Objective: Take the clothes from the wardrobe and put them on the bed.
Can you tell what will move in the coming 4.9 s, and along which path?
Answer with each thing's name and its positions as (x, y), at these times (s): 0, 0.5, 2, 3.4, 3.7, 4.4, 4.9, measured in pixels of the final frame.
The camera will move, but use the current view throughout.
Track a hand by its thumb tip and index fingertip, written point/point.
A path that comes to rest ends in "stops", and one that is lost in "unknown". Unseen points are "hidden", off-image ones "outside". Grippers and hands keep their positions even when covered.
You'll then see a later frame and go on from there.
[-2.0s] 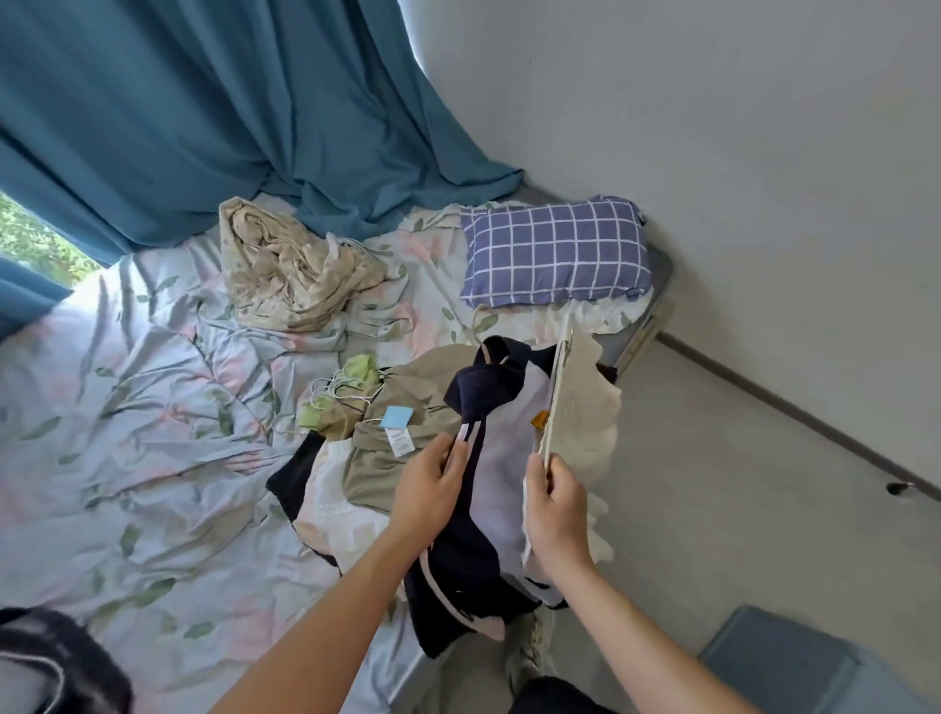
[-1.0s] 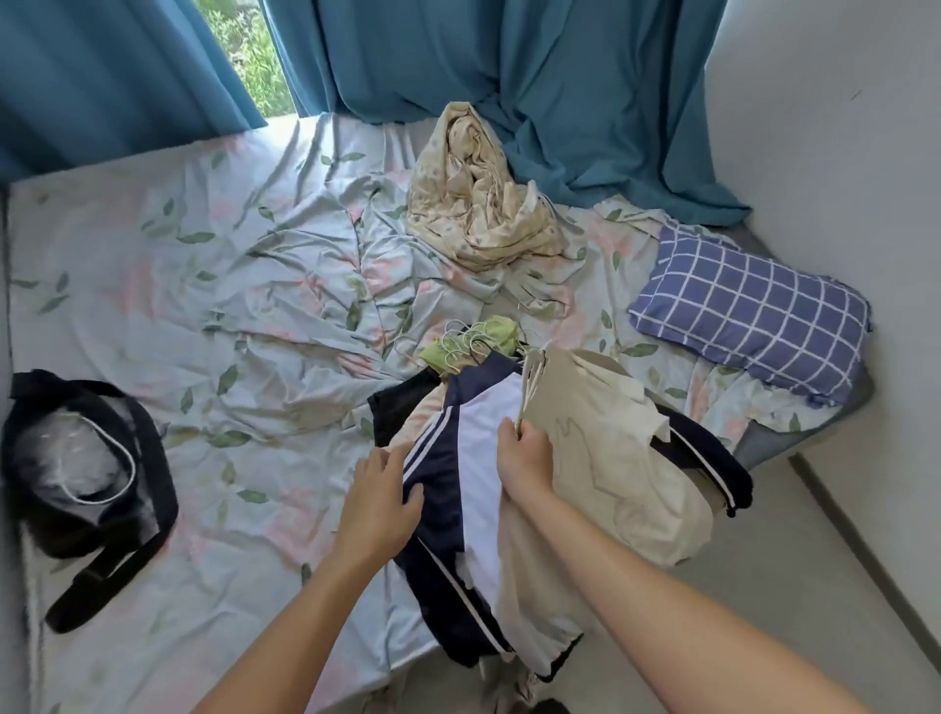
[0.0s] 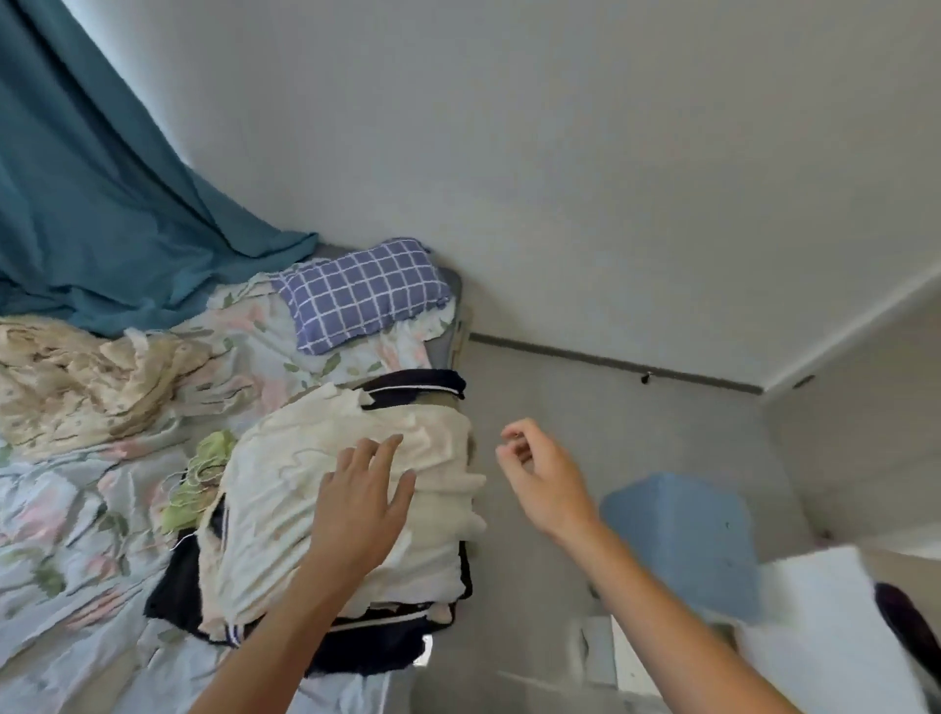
left hand: (410, 470)/(400, 443) outside outside outside outside outside outside
right hand: (500, 449)/(499, 445) outside unknown

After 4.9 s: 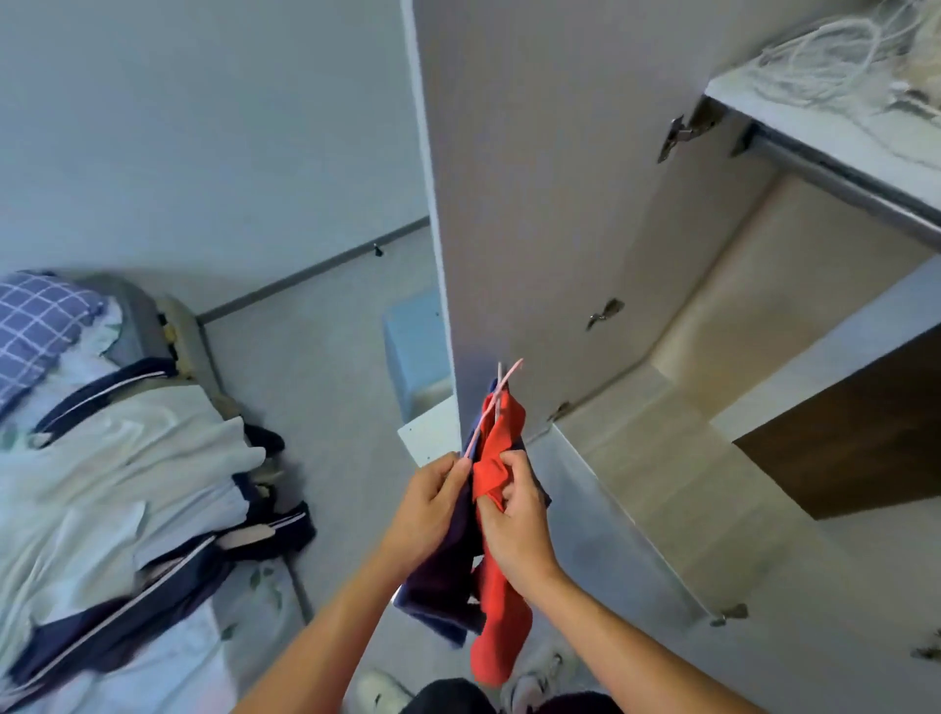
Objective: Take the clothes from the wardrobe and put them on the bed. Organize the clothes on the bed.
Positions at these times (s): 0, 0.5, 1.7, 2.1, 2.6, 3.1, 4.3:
red polo shirt on hanger: (500, 545) (309, 552) (139, 407) (89, 458) (103, 523) (153, 543) (9, 450)
blue shorts on pink hanger: (445, 567) (159, 648) (17, 453) (5, 533) (105, 572) (169, 561) (125, 587)
left hand: (468, 456)/(458, 492) (106, 534)/(92, 578) outside outside outside outside outside
right hand: (481, 489)/(484, 466) (160, 551)/(148, 527) outside outside outside outside outside

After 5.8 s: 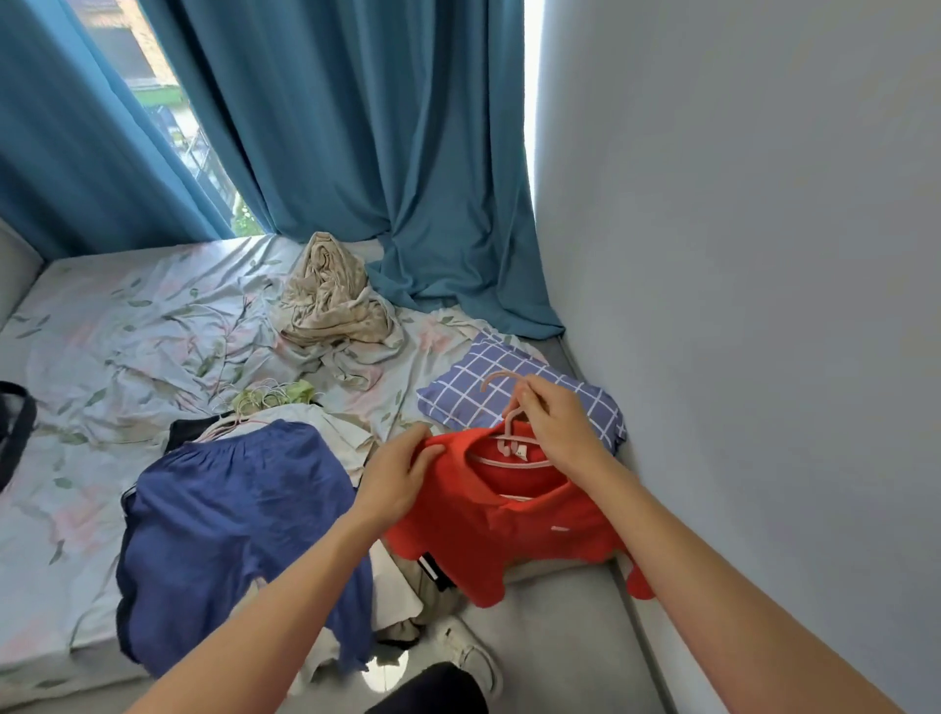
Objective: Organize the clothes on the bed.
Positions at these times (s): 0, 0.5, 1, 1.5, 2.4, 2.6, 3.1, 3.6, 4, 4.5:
red polo shirt on hanger: (507, 515) (497, 461) (497, 453) (493, 435) stops
blue shorts on pink hanger: (235, 530) (235, 530) (235, 530) (235, 530) (282, 536) (280, 536) (237, 525) (181, 540) (64, 615) outside
left hand: (437, 444)/(423, 456) (464, 385)/(449, 397) (452, 365)/(453, 363) (391, 398)/(383, 397) (203, 468)/(189, 459) (202, 474)/(190, 462) (155, 444)/(151, 434) outside outside outside
right hand: (519, 386)/(514, 412) (530, 359)/(534, 376) (507, 345)/(505, 341) (441, 384)/(438, 376) (274, 436)/(288, 423) (270, 439)/(281, 438) (224, 427)/(238, 432) (140, 446)/(176, 446) outside outside

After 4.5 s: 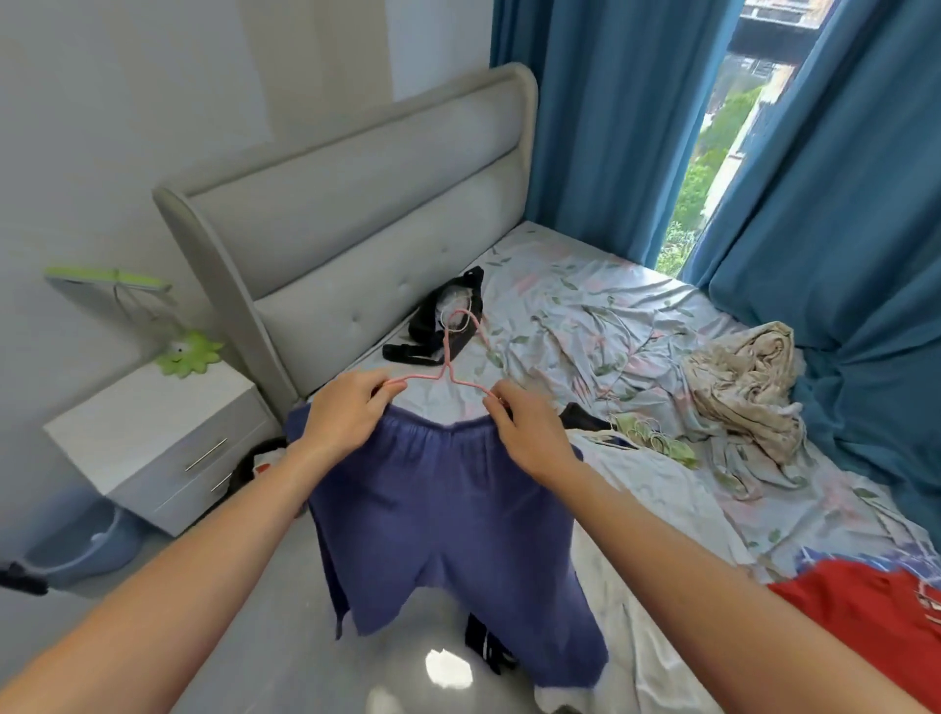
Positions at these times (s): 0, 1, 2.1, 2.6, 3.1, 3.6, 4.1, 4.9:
blue shorts on pink hanger: (448, 523) (388, 314) (387, 287) (391, 302) (383, 323) (389, 351) (417, 414) (437, 423)
left hand: (402, 379)/(378, 407) (351, 263)/(355, 284) (388, 244)/(391, 243) (388, 238)/(378, 247) (369, 263)/(362, 270) (380, 284)/(372, 287) (419, 353)/(419, 350) (489, 389)/(499, 385)
right hand: (490, 397)/(502, 415) (385, 196)/(374, 219) (437, 177)/(434, 190) (439, 278)/(458, 276) (435, 299)/(438, 308) (442, 320)/(443, 334) (480, 383)/(478, 395) (531, 410)/(537, 418)

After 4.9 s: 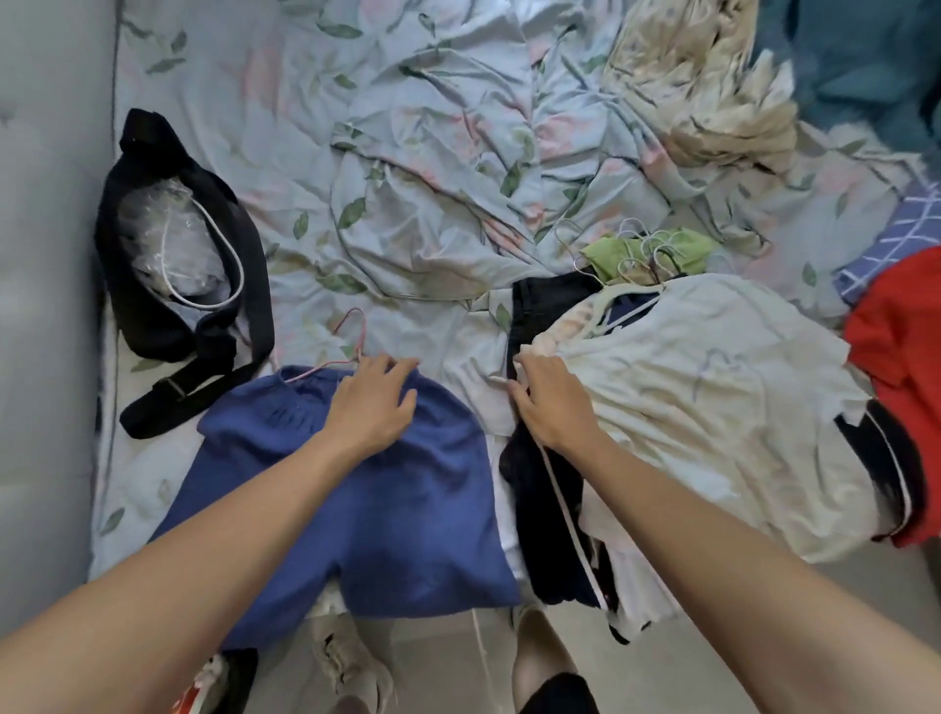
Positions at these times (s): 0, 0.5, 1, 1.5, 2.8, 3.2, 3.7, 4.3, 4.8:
cream T-shirt on hanger: (720, 412) (720, 412) (700, 423) (797, 491) outside outside outside outside (920, 392)
left hand: (411, 391)/(417, 361) (600, 355)/(584, 342) (574, 362)/(577, 355) (738, 384)/(764, 377) unknown
right hand: (511, 377)/(520, 372) (701, 327)/(699, 309) (689, 308)/(672, 280) (925, 344)/(931, 321) unknown

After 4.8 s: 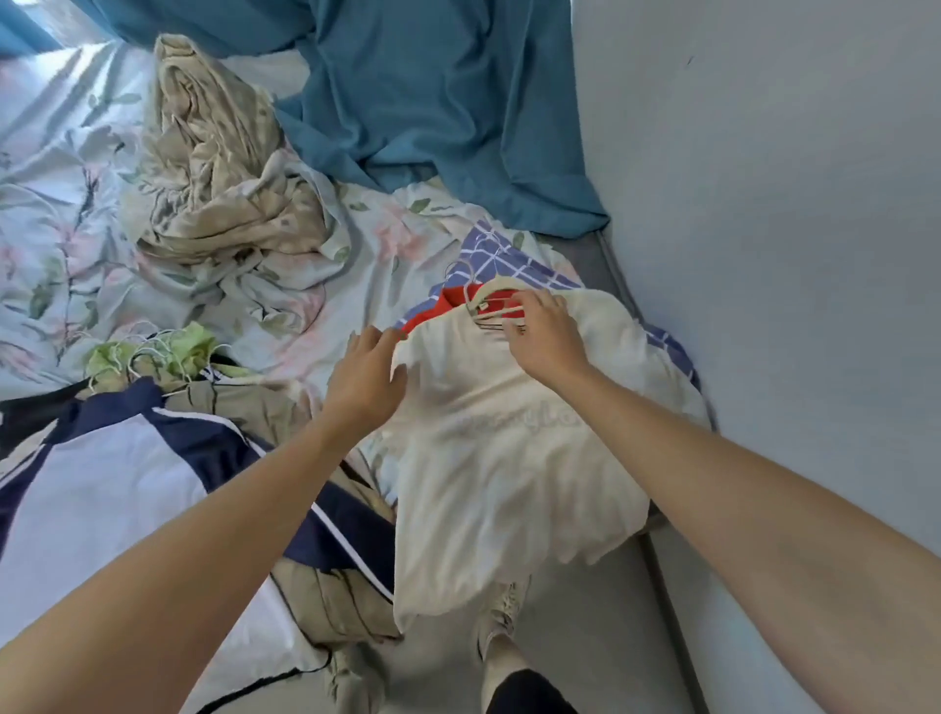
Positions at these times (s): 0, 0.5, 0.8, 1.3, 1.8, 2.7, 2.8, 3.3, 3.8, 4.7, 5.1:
cream T-shirt on hanger: (515, 442) (529, 413) stops
navy and white jacket on hanger: (132, 515) (132, 515) (132, 515) (133, 558) (29, 624) outside outside hidden hidden outside outside
left hand: (400, 371)/(402, 341) (186, 504)/(182, 481) (64, 551)/(58, 522) (31, 503)/(0, 464) outside unknown
right hand: (511, 322)/(517, 304) (289, 426)/(296, 403) (172, 467)/(178, 430) (149, 440)/(176, 434) (19, 485)/(82, 465) outside unknown

